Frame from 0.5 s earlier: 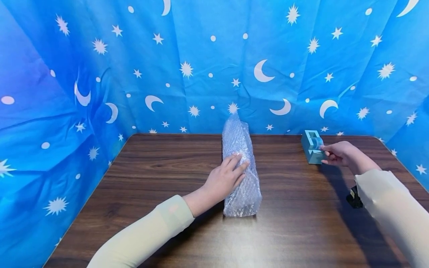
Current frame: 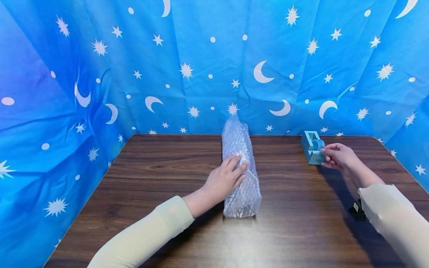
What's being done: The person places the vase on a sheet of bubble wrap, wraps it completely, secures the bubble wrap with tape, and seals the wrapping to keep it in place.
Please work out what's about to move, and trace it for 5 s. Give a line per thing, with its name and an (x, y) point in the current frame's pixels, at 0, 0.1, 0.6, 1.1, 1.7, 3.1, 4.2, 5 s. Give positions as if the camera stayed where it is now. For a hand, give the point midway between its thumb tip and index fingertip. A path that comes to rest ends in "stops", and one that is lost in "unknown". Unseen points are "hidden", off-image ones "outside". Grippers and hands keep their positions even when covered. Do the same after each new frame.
piece of clear tape: hidden hidden hidden hidden (319, 150) (279, 151) (259, 151) (255, 147)

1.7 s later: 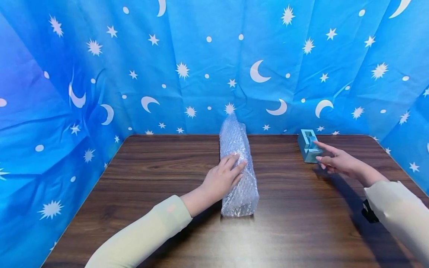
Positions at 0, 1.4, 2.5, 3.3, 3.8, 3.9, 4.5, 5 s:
piece of clear tape: (315, 149) (276, 151) (256, 150) (252, 146) (249, 147) (249, 147) (248, 147) (248, 151)
right hand: (304, 148) (267, 148) (248, 143) (243, 144) (238, 146) stops

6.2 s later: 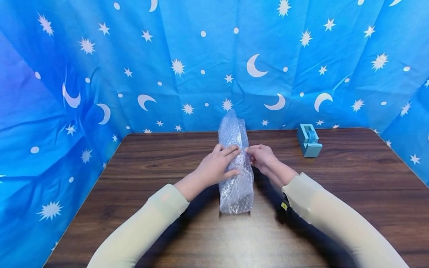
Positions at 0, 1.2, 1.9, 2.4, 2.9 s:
left hand: (231, 159) (230, 160) (222, 151) stops

